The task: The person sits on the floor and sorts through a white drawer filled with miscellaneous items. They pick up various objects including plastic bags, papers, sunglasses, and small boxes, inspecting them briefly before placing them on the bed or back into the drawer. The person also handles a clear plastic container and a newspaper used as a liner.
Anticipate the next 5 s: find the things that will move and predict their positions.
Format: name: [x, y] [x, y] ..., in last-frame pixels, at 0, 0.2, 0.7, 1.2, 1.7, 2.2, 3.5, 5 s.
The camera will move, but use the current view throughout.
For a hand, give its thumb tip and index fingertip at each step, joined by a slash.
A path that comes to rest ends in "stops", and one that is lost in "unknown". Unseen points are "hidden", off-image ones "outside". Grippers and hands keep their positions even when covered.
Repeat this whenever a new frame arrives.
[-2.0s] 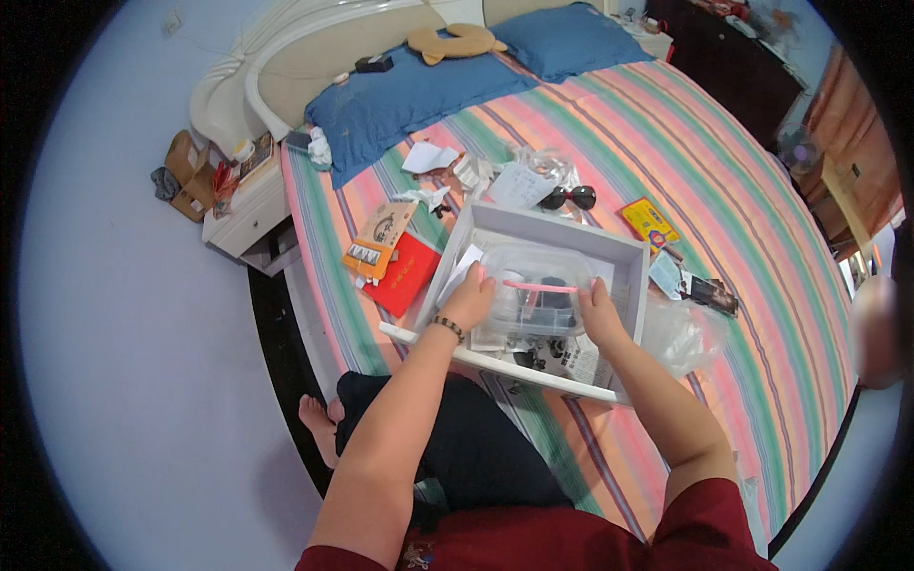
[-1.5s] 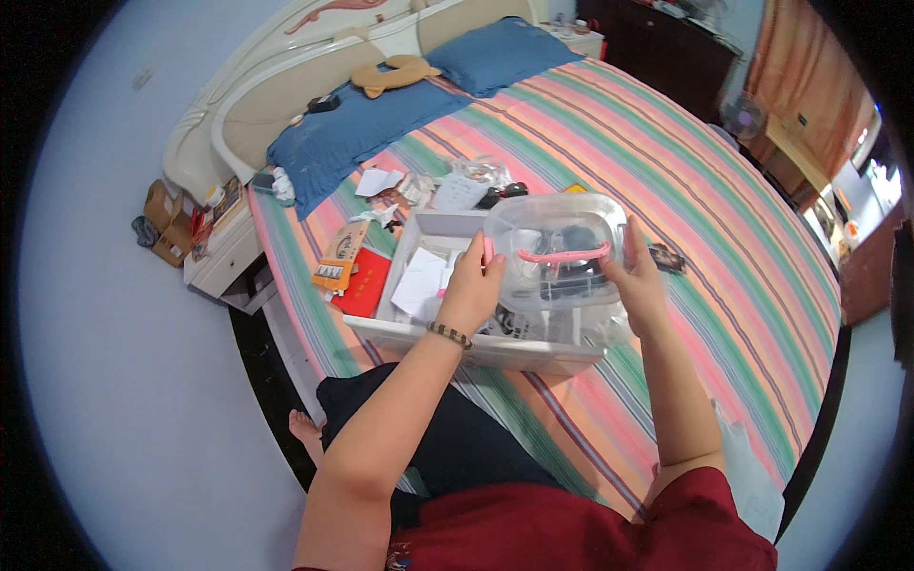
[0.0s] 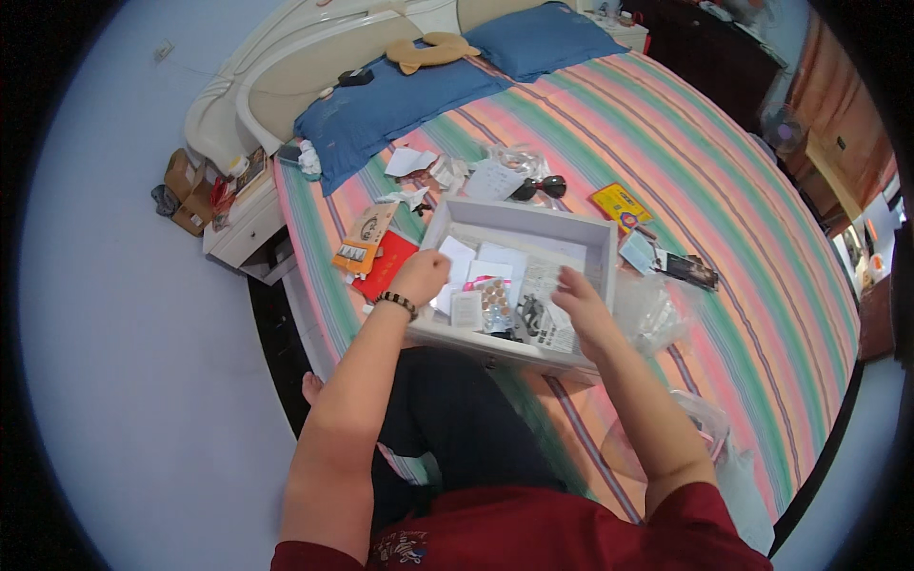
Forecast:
blister pack of brown pills: [496, 304] [497, 307] [494, 308] [470, 311] [471, 310] [478, 306] [475, 287] [461, 278]
small clear box with white label: [467, 310] [467, 310] [467, 310] [467, 310] [467, 310] [441, 308] [414, 275] [415, 279]
stack of white and colored papers: [483, 271] [483, 271] [474, 267] [463, 266] [465, 266] [465, 265] [481, 280] [471, 275]
left hand: [454, 266]/[453, 268] [428, 281]/[424, 274] [436, 293]/[432, 284] [445, 298]/[439, 289] [445, 298]/[440, 288] [466, 308]/[458, 278] [437, 269]/[437, 269] [429, 269]/[427, 266]
right hand: [558, 299]/[564, 274] [512, 286]/[520, 287] [491, 285]/[496, 289] [476, 282]/[479, 287] [469, 278]/[469, 286] [476, 265]/[468, 278] [483, 275]/[483, 284] [479, 265]/[480, 268]

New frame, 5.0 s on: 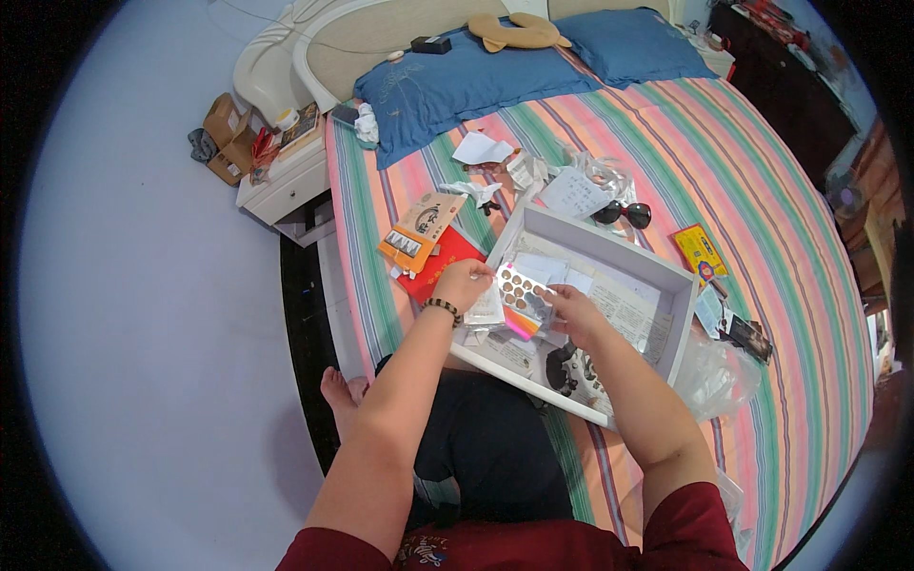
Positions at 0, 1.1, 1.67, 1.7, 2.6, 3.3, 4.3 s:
blister pack of brown pills: [523, 295] [500, 200] [483, 150] stops
small clear box with white label: [484, 305] [470, 253] [494, 335] [493, 338] [494, 345] [499, 319] [520, 337]
stack of white and colored papers: [534, 293] [530, 298] [535, 294] [536, 294] [531, 291] [548, 280] [567, 278]
left hand: [491, 280]/[489, 275] [483, 223]/[474, 223] [507, 310]/[500, 293] [506, 314]/[499, 298] [504, 322]/[500, 298] [515, 288]/[513, 278] [544, 300]/[542, 298]
right hand: [548, 288]/[546, 289] [552, 286]/[549, 288] [552, 288]/[565, 278] [550, 290]/[562, 278] [540, 295]/[546, 281] [552, 284]/[547, 288] [582, 296]/[581, 287]

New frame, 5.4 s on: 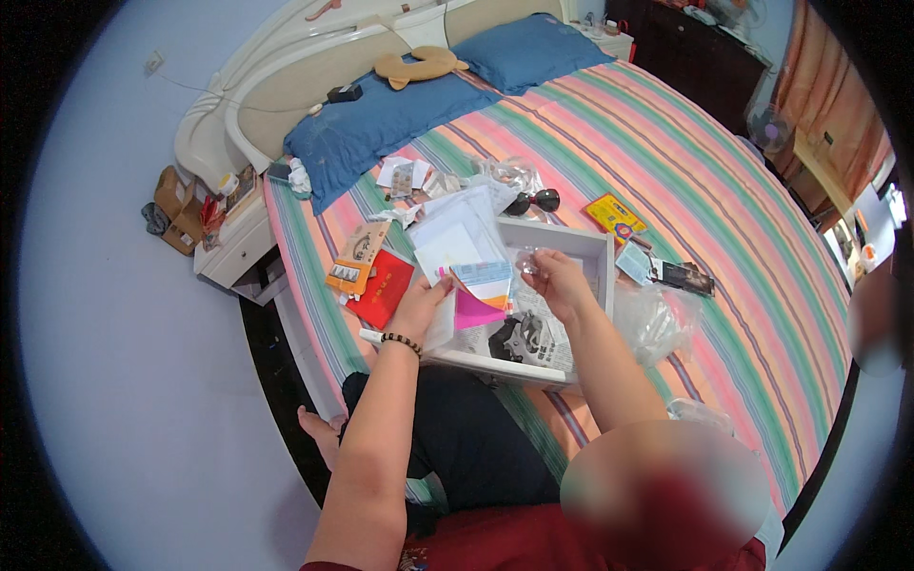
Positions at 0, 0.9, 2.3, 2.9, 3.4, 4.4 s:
small clear box with white label: [440, 323] [491, 357] [652, 312] stops
stack of white and colored papers: [466, 258] [583, 292] [721, 375] stops
newspaper sheet: [528, 325] [528, 325] [528, 325] [528, 325] [528, 325] [510, 273]
left hand: [448, 278]/[454, 274] [518, 306]/[521, 303] [651, 352]/[652, 346] [501, 314]/[498, 309] [479, 330]/[471, 335] [435, 312]/[429, 303]
right hand: [538, 250]/[536, 250] [602, 314]/[600, 310] [750, 388]/[750, 387] [670, 325]/[675, 311] [562, 365]/[552, 315] [570, 333]/[559, 317]

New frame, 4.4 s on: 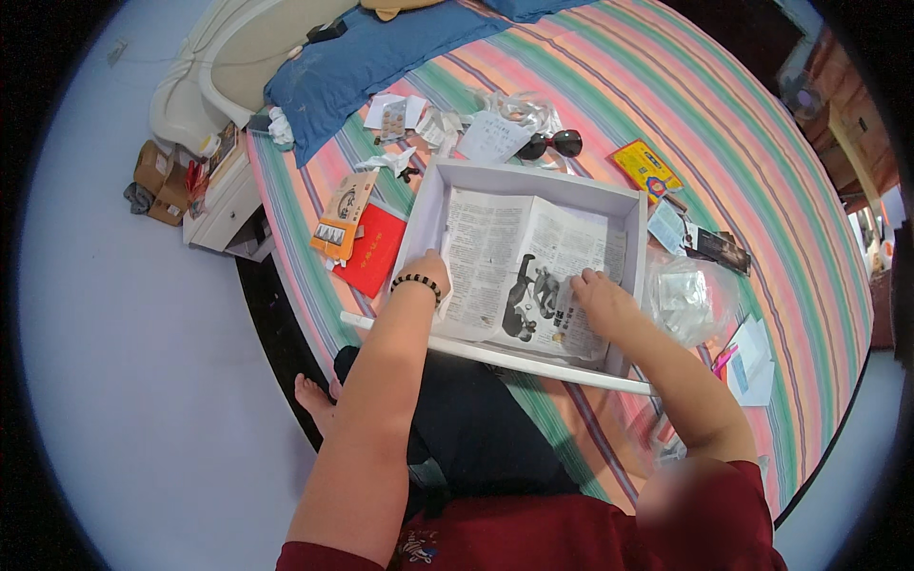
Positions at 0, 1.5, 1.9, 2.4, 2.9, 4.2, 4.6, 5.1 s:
newspaper sheet: [523, 274] [426, 173] [451, 156] [432, 162] [449, 185] [383, 168] [384, 142] [384, 142]
small white packet: hidden hidden hidden hidden hidden [560, 254] [549, 249] [532, 218]
left hand: [435, 274]/[429, 263] [294, 189]/[291, 180] [302, 212]/[302, 199] [317, 230]/[316, 219] [317, 214]/[326, 210] [314, 221]/[325, 216] [473, 284]/[469, 281] [473, 284]/[469, 287]
right hand: [590, 305]/[578, 285] [562, 260]/[574, 203] [585, 196]/[591, 186] [604, 184]/[605, 173] [632, 166]/[609, 161] [563, 256]/[561, 242] [558, 249]/[544, 231] [521, 220]/[523, 212]

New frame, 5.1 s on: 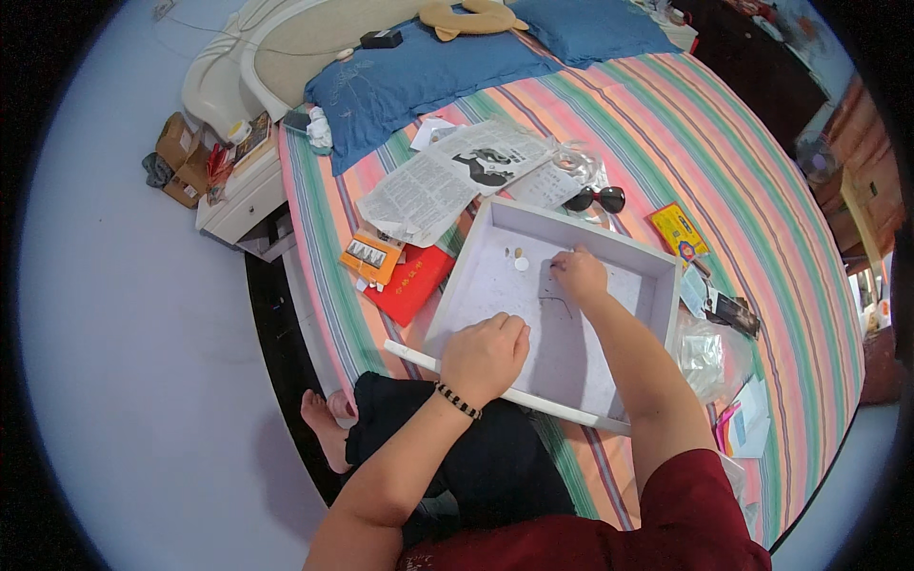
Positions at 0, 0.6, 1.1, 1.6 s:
small white packet: [567, 268] [597, 227] [621, 217] [625, 227]
small black button: [553, 266] [586, 208] hidden hidden
right hand: [557, 268]/[558, 261] [583, 213]/[583, 216] [625, 216]/[624, 198] [624, 223]/[619, 206]

